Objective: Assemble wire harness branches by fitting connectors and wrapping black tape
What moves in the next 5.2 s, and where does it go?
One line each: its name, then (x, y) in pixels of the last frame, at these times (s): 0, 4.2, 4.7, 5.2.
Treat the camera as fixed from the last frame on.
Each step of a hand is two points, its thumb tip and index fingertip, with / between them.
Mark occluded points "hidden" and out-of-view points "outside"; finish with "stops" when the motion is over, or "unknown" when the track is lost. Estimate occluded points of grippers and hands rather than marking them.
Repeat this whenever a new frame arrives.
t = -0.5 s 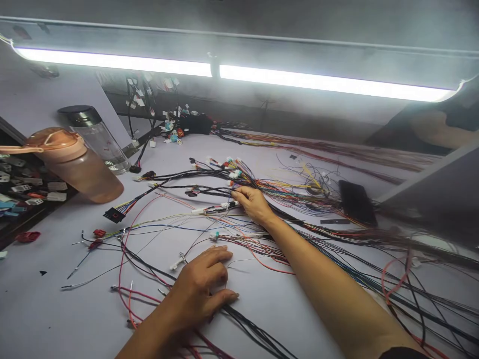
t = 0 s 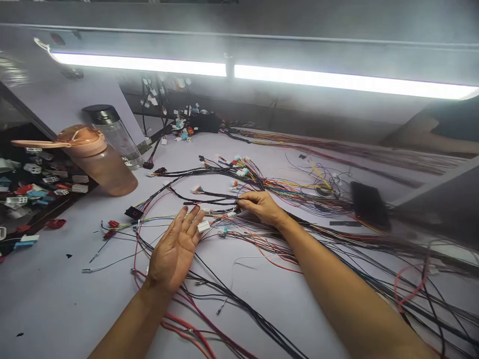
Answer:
black connector with red and black leads: (239, 206) (186, 215) stops
thin dark red wire: hidden (365, 156) (325, 154) (340, 137)
black-taped branching wire harness: (262, 204) (273, 206) stops
left hand: (182, 216)/(188, 205) (191, 219)/(187, 219) (189, 220)/(188, 218) (189, 221)/(187, 214)
right hand: (238, 203)/(237, 207) (303, 166)/(306, 163) (305, 149)/(308, 155) (334, 135)/(334, 136)

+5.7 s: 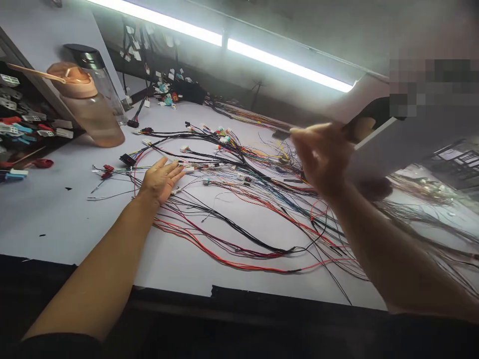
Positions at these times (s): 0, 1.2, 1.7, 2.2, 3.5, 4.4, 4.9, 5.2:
black connector with red and black leads: hidden (156, 177) (170, 178) (178, 183) (178, 187) (182, 185) stops
thin dark red wire: (301, 133) (195, 188) (190, 180) (193, 188) (198, 189) (204, 185) stops
left hand: (177, 164)/(169, 157) (151, 176)/(160, 176) (165, 179)/(172, 179) (171, 184)/(180, 184) (176, 186)/(180, 178) (182, 187)/(181, 179) stops
right hand: (293, 142)/(289, 137) (194, 193)/(192, 191) (191, 190)/(187, 193) (192, 191)/(194, 202) (195, 195)/(192, 200) stops

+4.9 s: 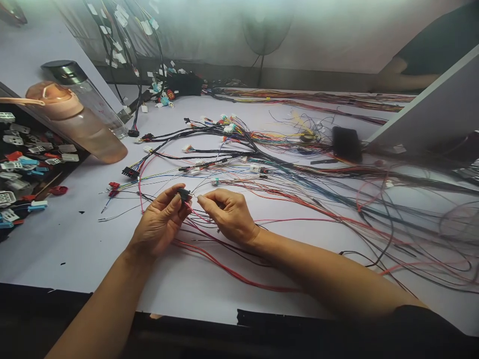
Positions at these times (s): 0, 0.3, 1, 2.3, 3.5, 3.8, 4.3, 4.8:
black connector with red and black leads: (184, 195) (183, 195) (186, 196) (181, 195) (120, 185) (101, 183) (115, 181) (120, 192)
thin dark red wire: (197, 197) (196, 199) (196, 199) (194, 198) (246, 197) (235, 201) (239, 201) (231, 202)
left hand: (183, 199)/(181, 186) (180, 200)/(182, 187) (183, 200)/(183, 189) (182, 198)/(179, 186) (148, 178)/(164, 190) (134, 177)/(153, 189) (141, 177)/(161, 187) (140, 190)/(158, 196)
right hand: (201, 198)/(201, 210) (199, 201)/(199, 210) (199, 201)/(199, 210) (191, 211)/(196, 204) (312, 204)/(301, 199) (277, 225)/(277, 210) (291, 221)/(291, 214) (278, 205)/(276, 208)

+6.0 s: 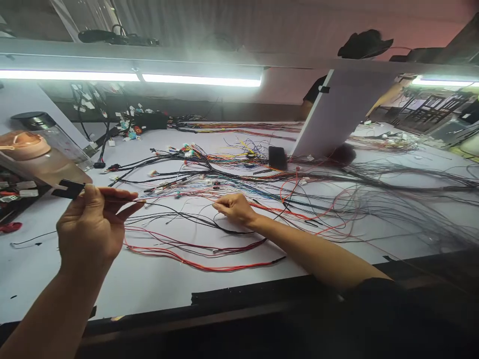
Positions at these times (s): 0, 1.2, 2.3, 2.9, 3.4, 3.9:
black connector with red and black leads: (69, 189) (110, 233) (161, 209) (157, 203) (137, 212) (130, 219)
thin dark red wire: (180, 202) (185, 237) hidden hidden hidden hidden
left hand: (94, 188)/(115, 193) (127, 228)/(129, 233) (162, 219)/(170, 223) (165, 224)/(169, 225) (160, 231)/(166, 229) (154, 228)/(157, 229)
right hand: (214, 205)/(215, 210) (216, 231)/(223, 233) (147, 202)/(156, 210) (149, 195)/(144, 209) (164, 241)/(160, 227) (186, 242)/(190, 246)

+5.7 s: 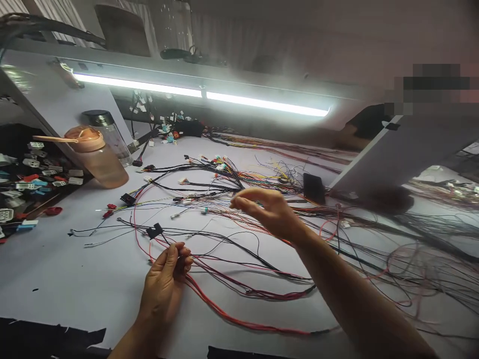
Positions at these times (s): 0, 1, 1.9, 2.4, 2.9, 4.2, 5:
black connector with red and black leads: (154, 231) (154, 229) (155, 231) (172, 220) (213, 196) (196, 196) (198, 195)
black tape roll: hidden hidden hidden hidden hidden (280, 185) (265, 201)
right hand: (233, 202)/(229, 201) (218, 173)/(220, 178) (211, 185)/(212, 186) (162, 234)/(162, 238) (221, 213)/(215, 204) (287, 189)/(281, 184) (268, 201)/(265, 208)

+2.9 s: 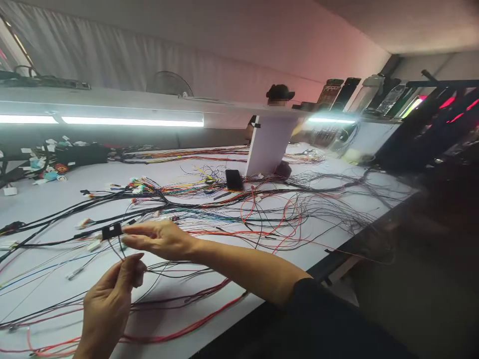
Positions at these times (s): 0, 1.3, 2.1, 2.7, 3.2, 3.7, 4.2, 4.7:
black connector with red and black leads: (112, 231) (100, 239) (96, 238) (105, 239) (103, 241) (93, 261) (94, 258) (92, 261)
black tape roll: hidden (208, 190) (181, 212) (142, 258) stops
left hand: (139, 259)/(138, 257) (128, 261)/(131, 263) (125, 260)/(132, 258) (130, 264)/(136, 258) (130, 266)/(138, 263) (137, 266)/(137, 267) (130, 265)/(136, 261) (133, 266)/(136, 262)
right hand: (123, 245)/(120, 238) (213, 191)/(208, 189) (180, 211)/(185, 218) (142, 268)/(147, 266) stops

